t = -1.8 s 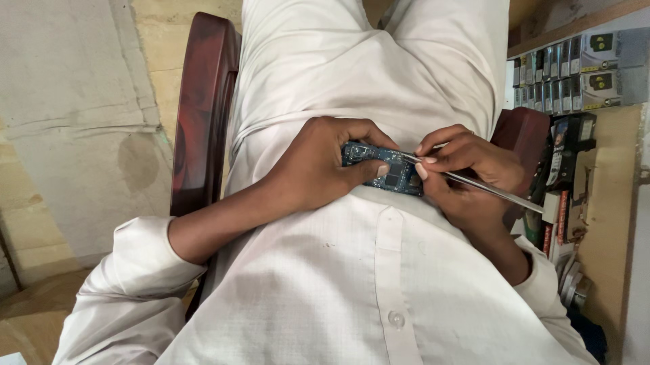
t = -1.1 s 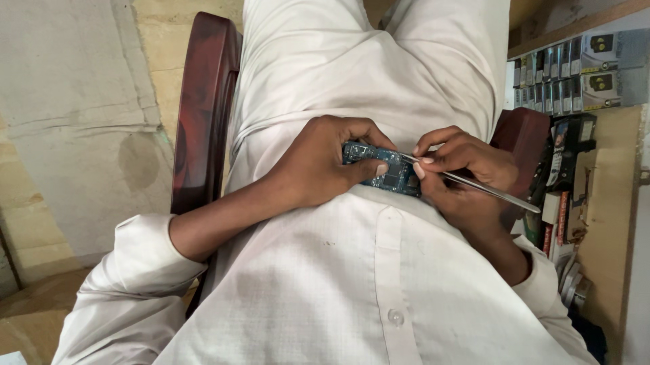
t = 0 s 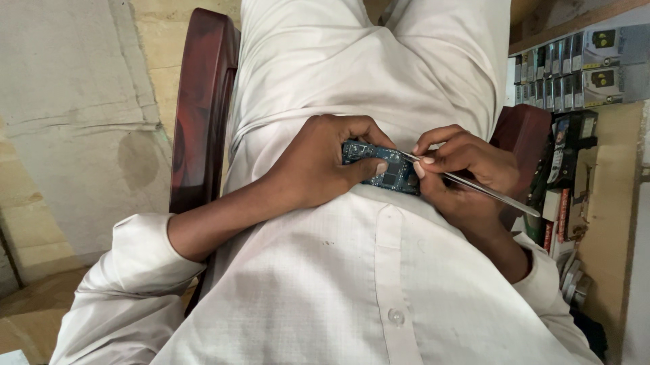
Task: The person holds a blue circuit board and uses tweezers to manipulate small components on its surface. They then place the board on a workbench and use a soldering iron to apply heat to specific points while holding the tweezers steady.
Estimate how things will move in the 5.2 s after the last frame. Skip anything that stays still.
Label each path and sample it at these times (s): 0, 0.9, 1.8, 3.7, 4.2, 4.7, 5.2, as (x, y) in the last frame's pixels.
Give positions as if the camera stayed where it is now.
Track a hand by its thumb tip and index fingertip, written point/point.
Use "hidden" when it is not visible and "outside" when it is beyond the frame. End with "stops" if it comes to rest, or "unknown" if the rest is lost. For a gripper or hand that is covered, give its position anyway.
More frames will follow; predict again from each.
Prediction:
blue circuit board: (388, 169) (390, 161) (389, 165) (380, 193) (386, 193) (400, 189) (397, 183)
metal tweezers: (471, 184) (467, 173) (464, 176) (469, 213) (479, 215) (498, 211) (492, 203)
right hand: (415, 162)/(427, 163) (412, 157)/(425, 159) (413, 160)/(424, 162) (418, 198)/(431, 199) (424, 194)/(432, 196) (438, 193)/(446, 191) (434, 188)/(436, 180)

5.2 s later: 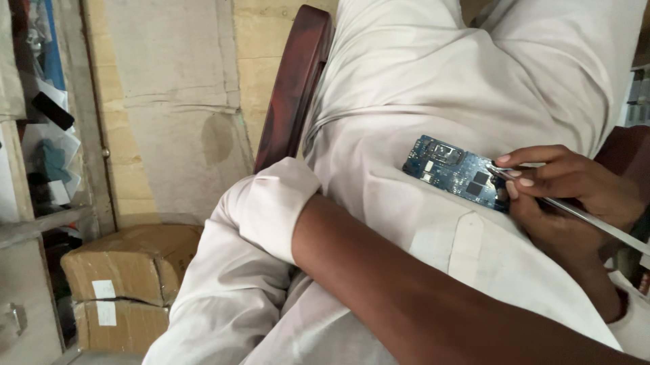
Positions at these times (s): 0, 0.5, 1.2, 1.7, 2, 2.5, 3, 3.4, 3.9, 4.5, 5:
blue circuit board: (458, 172) (459, 187) (446, 190) (443, 200) (440, 202) (440, 208) (438, 210) (435, 211) (437, 212) (436, 210) (431, 211)
metal tweezers: (571, 209) (561, 219) (530, 227) (527, 233) (525, 235) (529, 241) (528, 245) stops
left hand: outside (482, 150)/(484, 127) (440, 194)/(451, 181) (437, 202)/(443, 190) (434, 204)/(440, 194) (433, 208)/(440, 199) (432, 211)/(438, 201) (430, 211)/(436, 202) (429, 212)/(435, 205) (428, 210)/(434, 202) (424, 213)/(431, 202)
right hand: (500, 184)/(504, 174) (499, 188)/(516, 191) (473, 189)/(490, 198) (466, 195)/(481, 206) (462, 201)/(478, 208) (464, 203)/(479, 212) (461, 206)/(479, 218) (459, 207)/(475, 217) (459, 206)/(475, 217) stops

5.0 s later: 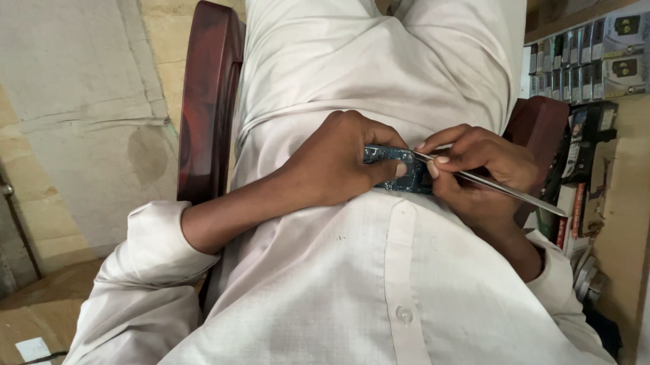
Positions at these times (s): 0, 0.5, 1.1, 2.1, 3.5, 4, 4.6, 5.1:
blue circuit board: (407, 170) (405, 171) (399, 173) (400, 167) (373, 169) (388, 164) (396, 170) (395, 169)
metal tweezers: (490, 184) (488, 184) (478, 185) (507, 183) (517, 170) (521, 171) (502, 170) (496, 168)
left hand: (401, 172)/(405, 162) (397, 172)/(400, 161) (391, 174)/(395, 164) (394, 169)/(400, 155) (404, 183)/(405, 180) (403, 176)/(411, 157) (389, 171)/(392, 160) (391, 170)/(394, 159)
right hand: (429, 161)/(442, 165) (425, 162)/(439, 165) (419, 162)/(435, 168) (454, 154)/(486, 136) (435, 173)/(458, 155) (463, 171)/(484, 176) (448, 160)/(465, 166) (438, 157)/(450, 150)

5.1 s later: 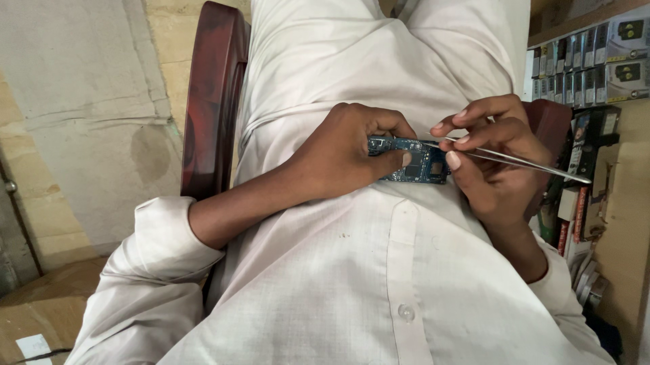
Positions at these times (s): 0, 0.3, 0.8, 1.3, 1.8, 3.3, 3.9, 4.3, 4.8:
metal tweezers: (505, 159) (503, 160) (499, 166) (500, 163) (498, 161) (492, 163) (490, 161) (489, 162) (488, 166)
right hand: (450, 149)/(462, 143) (446, 148)/(456, 150) (439, 148)/(460, 160) (441, 148)/(459, 160) (439, 148)/(458, 160) (433, 148)/(451, 160) stops

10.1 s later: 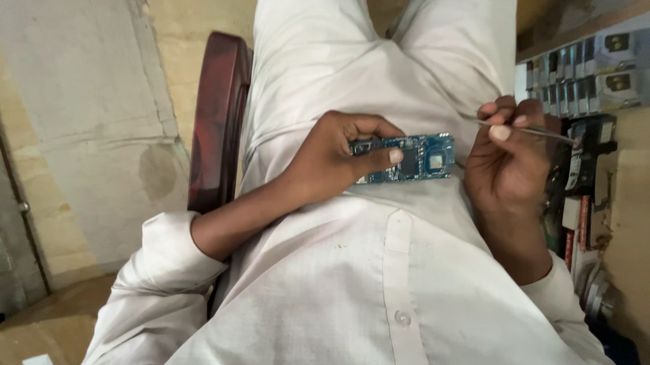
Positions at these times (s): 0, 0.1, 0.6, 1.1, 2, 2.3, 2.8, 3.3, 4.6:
blue circuit board: (404, 159) (409, 164) (521, 185) hidden hidden hidden hidden hidden hidden
metal tweezers: (528, 131) (532, 135) outside hidden hidden hidden hidden hidden hidden
left hand: (402, 159)/(406, 149) (404, 162)/(408, 151) (512, 187)/(499, 170) unknown
right hand: (496, 131)/(518, 131) (499, 136)/(524, 135) (648, 206)/outside unknown

